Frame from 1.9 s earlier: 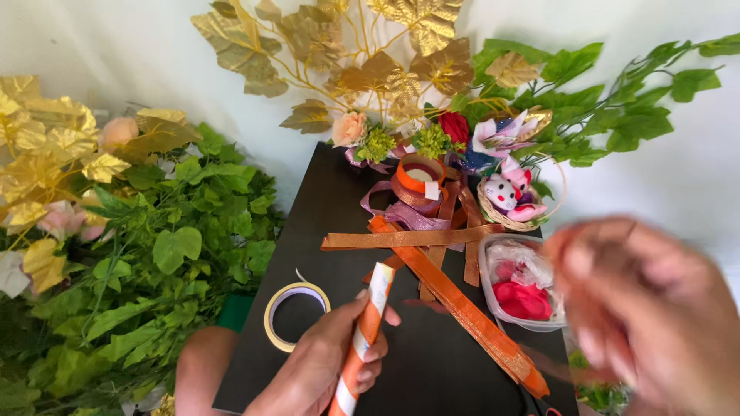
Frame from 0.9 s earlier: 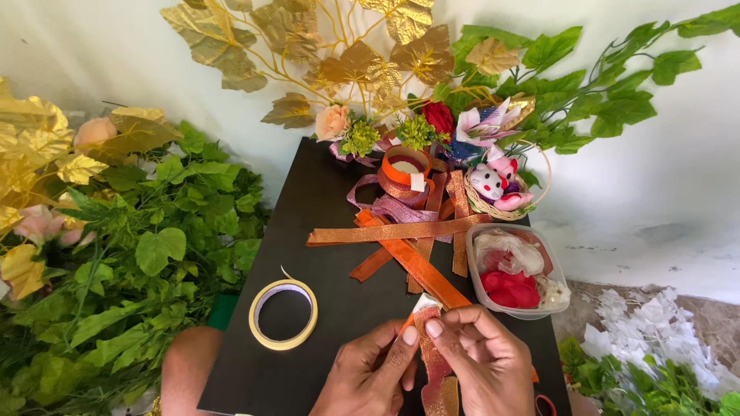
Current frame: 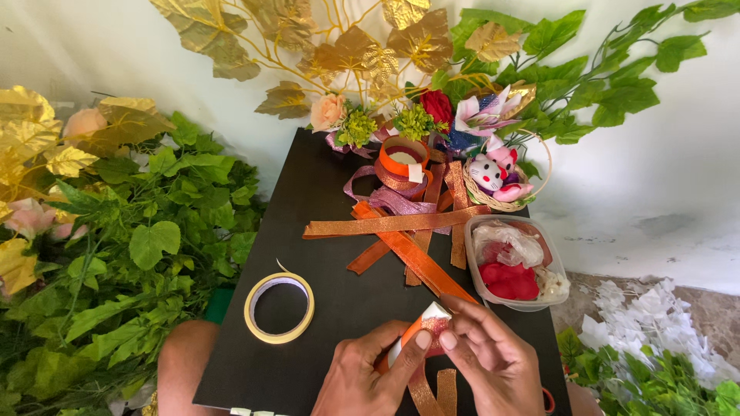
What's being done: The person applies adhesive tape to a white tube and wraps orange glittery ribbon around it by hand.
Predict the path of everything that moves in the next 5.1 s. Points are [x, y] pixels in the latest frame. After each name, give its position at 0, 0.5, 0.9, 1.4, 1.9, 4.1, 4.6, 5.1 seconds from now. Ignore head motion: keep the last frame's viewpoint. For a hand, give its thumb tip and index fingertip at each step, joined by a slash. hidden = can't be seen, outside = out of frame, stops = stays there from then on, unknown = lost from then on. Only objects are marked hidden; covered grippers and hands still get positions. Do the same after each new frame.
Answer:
white tube with orange spiral stripe: [401, 344] [410, 344] [401, 371] [401, 354] [397, 363] [348, 341] [349, 353] [378, 371]
orange glittery ribbon strip: [421, 391] [416, 400] [421, 403] [422, 401] [424, 404] [404, 410] [401, 405] outside
left hand: [428, 335]/[432, 351] [425, 334]/[418, 373] [427, 327]/[400, 390] [433, 341]/[411, 387] [433, 350]/[413, 394] [384, 325]/[398, 335] [387, 334]/[386, 358] [423, 355]/[390, 389]
right hand: [444, 338]/[443, 301] [434, 338]/[432, 312] [433, 338]/[425, 312] [435, 342]/[426, 314] [439, 352]/[428, 320] unknown

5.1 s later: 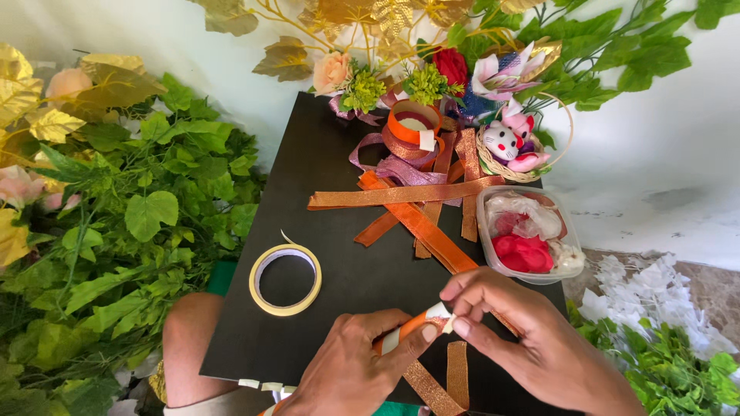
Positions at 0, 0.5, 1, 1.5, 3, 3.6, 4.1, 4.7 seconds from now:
small piece of adhesive tape: [449, 325] [446, 327] [443, 322] [436, 316] [440, 307] [441, 308] [439, 305] [442, 316]
left hand: [437, 326]/[402, 361] [445, 325]/[395, 357] [446, 326]/[396, 360] [440, 322]/[392, 357] [436, 322]/[398, 355] [435, 321]/[398, 354] [433, 323]/[414, 346] [435, 328]/[420, 329]
right hand: [460, 326]/[456, 329] [450, 324]/[457, 323] [445, 327]/[454, 321] [443, 323]/[442, 319] [443, 320]/[428, 305] [443, 323]/[429, 303] [447, 324]/[427, 284] [441, 313]/[423, 295]

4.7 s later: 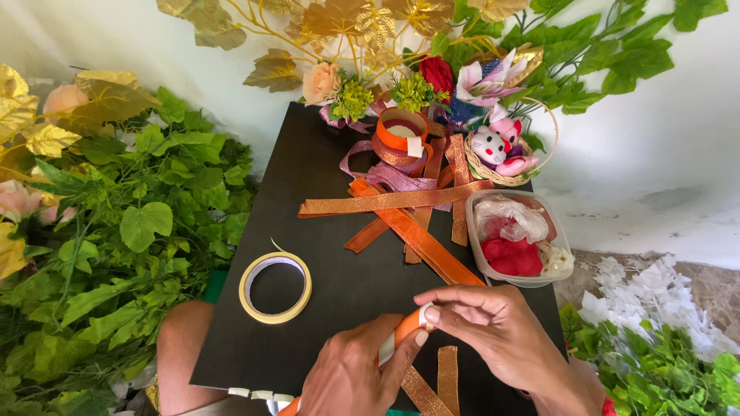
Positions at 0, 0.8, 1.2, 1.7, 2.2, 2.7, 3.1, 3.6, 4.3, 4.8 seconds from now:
small piece of adhesive tape: [428, 320] [425, 309] [428, 310] [429, 310] [426, 308] [427, 311] [425, 308] [426, 305] [433, 313] [424, 309]
left hand: [420, 332]/[408, 333] [419, 328]/[412, 343] [418, 322]/[408, 347] [419, 323]/[407, 344] [417, 328]/[403, 334] [419, 328]/[405, 337] [418, 321]/[408, 348] [415, 320]/[418, 343] [421, 325]/[415, 344] [414, 328]/[401, 329]

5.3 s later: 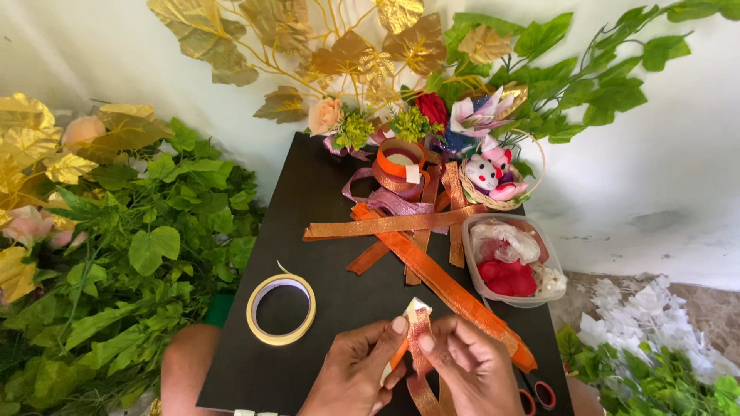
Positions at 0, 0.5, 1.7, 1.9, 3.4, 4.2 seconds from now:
white tube with orange spiral stripe: [391, 364] [393, 364] [411, 369] [408, 370] [405, 354] [404, 355]
orange glittery ribbon strip: [421, 370] [434, 374] [445, 376] [445, 377] stops
small piece of adhesive tape: [419, 305] [425, 307] [446, 312] [436, 312] [424, 297] [422, 291]
left hand: [405, 317]/[431, 331] [410, 311]/[405, 358] [414, 320]/[431, 390] [412, 324]/[421, 387] [405, 310]/[411, 369] [410, 316]/[405, 377]
right hand: [421, 335]/[425, 349] [422, 337]/[428, 358] [434, 344]/[428, 351] [426, 339]/[414, 342] [421, 337]/[411, 357] [417, 330]/[410, 346]

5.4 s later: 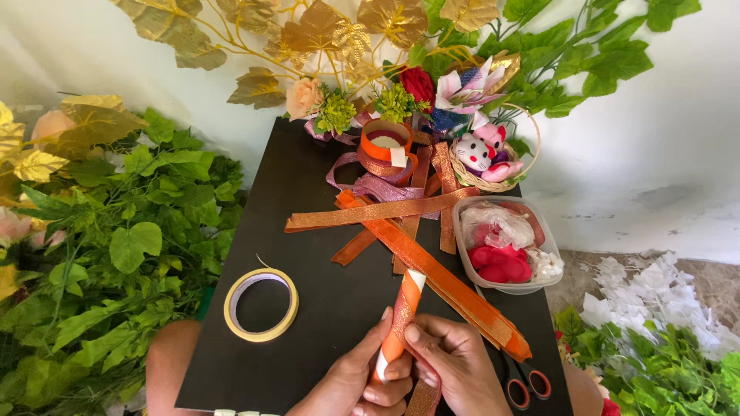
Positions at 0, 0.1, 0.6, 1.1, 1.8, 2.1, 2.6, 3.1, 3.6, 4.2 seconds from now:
small piece of adhesive tape: hidden hidden hidden hidden hidden [424, 278] [413, 271] [402, 267] [407, 268] [419, 267]
left hand: [388, 309]/[389, 374] [388, 308]/[396, 375] [391, 311]/[395, 365] [384, 305]/[388, 360] [388, 306]/[394, 369] [391, 312]/[396, 374] [389, 312]/[390, 368] [382, 307]/[386, 363] [384, 308]/[386, 368] [386, 315]/[404, 374]
right hand: [407, 330]/[397, 349] [410, 330]/[393, 341] [401, 327]/[399, 346] [400, 331]/[402, 350] [403, 332]/[384, 316] [407, 336]/[392, 349] [399, 328]/[408, 354] [397, 330]/[405, 351] [399, 333]/[410, 349] [402, 330]/[389, 336]

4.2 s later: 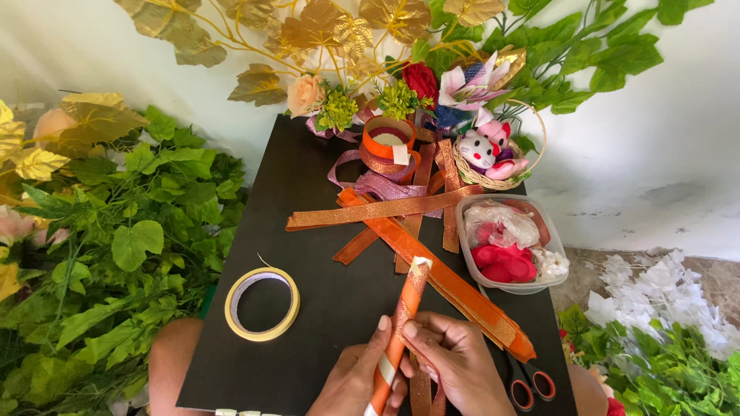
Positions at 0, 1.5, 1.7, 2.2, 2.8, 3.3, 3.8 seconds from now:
white tube with orange spiral stripe: [393, 350] [386, 342] [387, 341] [387, 339] [381, 332] [390, 332] [398, 342]
orange glittery ribbon strip: [428, 370] [406, 353] [404, 354] [402, 362] [399, 353] [404, 352] [414, 348]
small piece of adhesive tape: [421, 265] [415, 259] [415, 258] [411, 253] [399, 248] [409, 251] [420, 247]
left hand: [388, 313]/[406, 372] [380, 310]/[382, 372] [382, 313]/[383, 375] [384, 311]/[386, 368] [377, 308]/[382, 364] [382, 311]/[388, 369] [388, 310]/[412, 371]
right hand: [403, 328]/[390, 334] [397, 333]/[399, 333] [396, 333]/[385, 348] [393, 328]/[399, 349] [395, 332]/[403, 350] [400, 335]/[397, 335] [409, 329]/[398, 344]

